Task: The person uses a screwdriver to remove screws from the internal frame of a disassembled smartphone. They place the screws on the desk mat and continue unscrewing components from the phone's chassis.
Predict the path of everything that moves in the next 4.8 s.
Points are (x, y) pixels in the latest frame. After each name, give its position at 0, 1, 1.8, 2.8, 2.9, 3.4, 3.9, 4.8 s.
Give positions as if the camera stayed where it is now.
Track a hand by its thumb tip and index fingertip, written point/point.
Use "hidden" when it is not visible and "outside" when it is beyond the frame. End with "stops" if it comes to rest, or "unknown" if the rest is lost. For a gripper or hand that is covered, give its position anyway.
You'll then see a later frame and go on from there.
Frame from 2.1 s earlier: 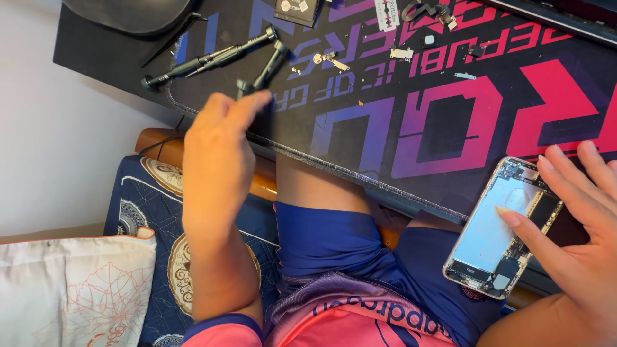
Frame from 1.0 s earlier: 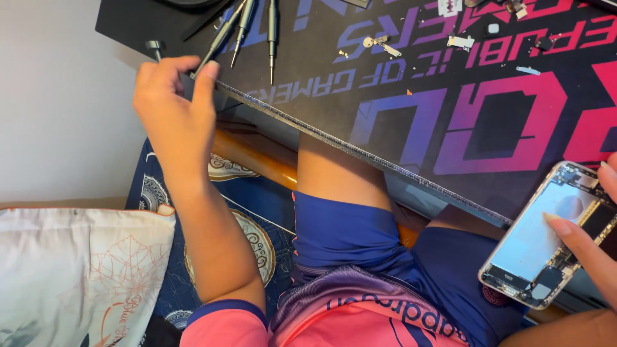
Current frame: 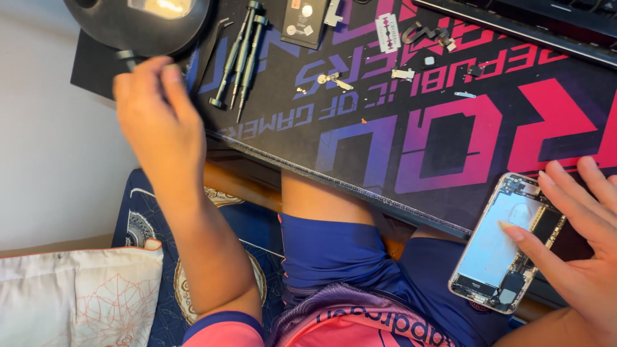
dark precision screwdriver with cross-marked cap: (140, 85) (454, 230) (577, 204) (555, 200) (556, 203) (479, 199) (419, 150) (472, 197)
opened smartphone chassis: (507, 243) (511, 240) (514, 239) (542, 230) (531, 230) (517, 235) (506, 243) (515, 236)
left hand: (171, 77)/(172, 65) (494, 219)/(491, 203) (605, 188)/(550, 198) (560, 206)/(604, 222) (557, 195)/(555, 190) (495, 201)/(481, 151) (436, 130)/(442, 126) (498, 195)/(491, 187)
right hand: (511, 229)/(544, 177) (502, 232)/(529, 184) (508, 234)/(527, 188) (566, 225)/(524, 199) (537, 219)/(523, 195) (499, 228)/(525, 199) (494, 231)/(535, 197) (499, 224)/(539, 194)

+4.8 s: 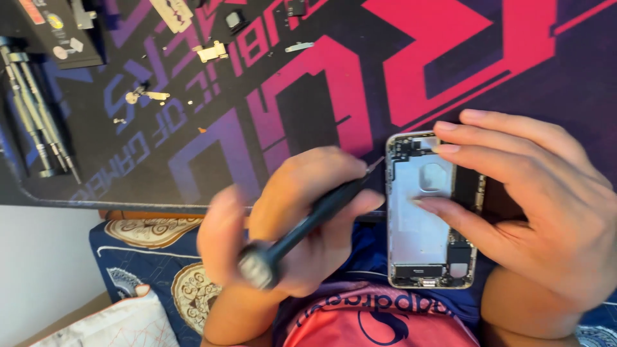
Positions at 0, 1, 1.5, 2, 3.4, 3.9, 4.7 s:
dark precision screwdriver with cross-marked cap: (323, 214) (443, 206) (419, 201) (384, 183) (295, 249) (353, 208) (390, 217)
left hand: (342, 208)/(357, 182) (452, 237)/(440, 161) (477, 253)/(499, 258) (411, 198)/(384, 159) (361, 227)/(329, 191) (401, 187)/(388, 192) (418, 191)/(414, 166)
right hand: (416, 197)/(448, 149) (434, 193)/(447, 147) (427, 194)/(445, 147) (419, 197)/(445, 147) (417, 197)/(446, 146) (419, 196)/(449, 150) (424, 196)/(450, 148)

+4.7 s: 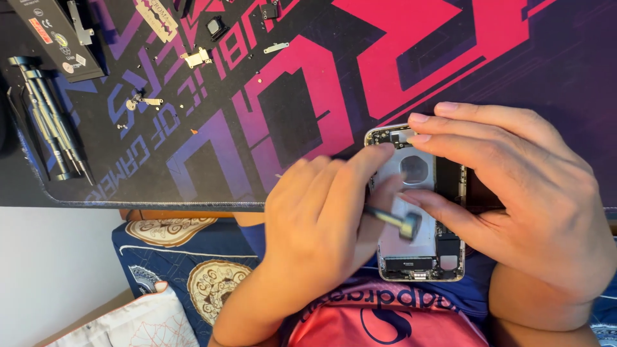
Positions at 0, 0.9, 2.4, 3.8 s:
dark precision screwdriver with cross-marked cap: (359, 206) (367, 171) (391, 183) (386, 191)
opened smartphone chassis: (417, 202) (419, 207) (432, 210) (416, 200)
left hand: (383, 181)/(381, 157) (364, 178)/(374, 150) (424, 136)/(408, 145) (401, 191)/(431, 165)
right hand: (399, 186)/(419, 138) (399, 190)/(428, 119) (394, 199)/(505, 63) (405, 195)/(441, 102)

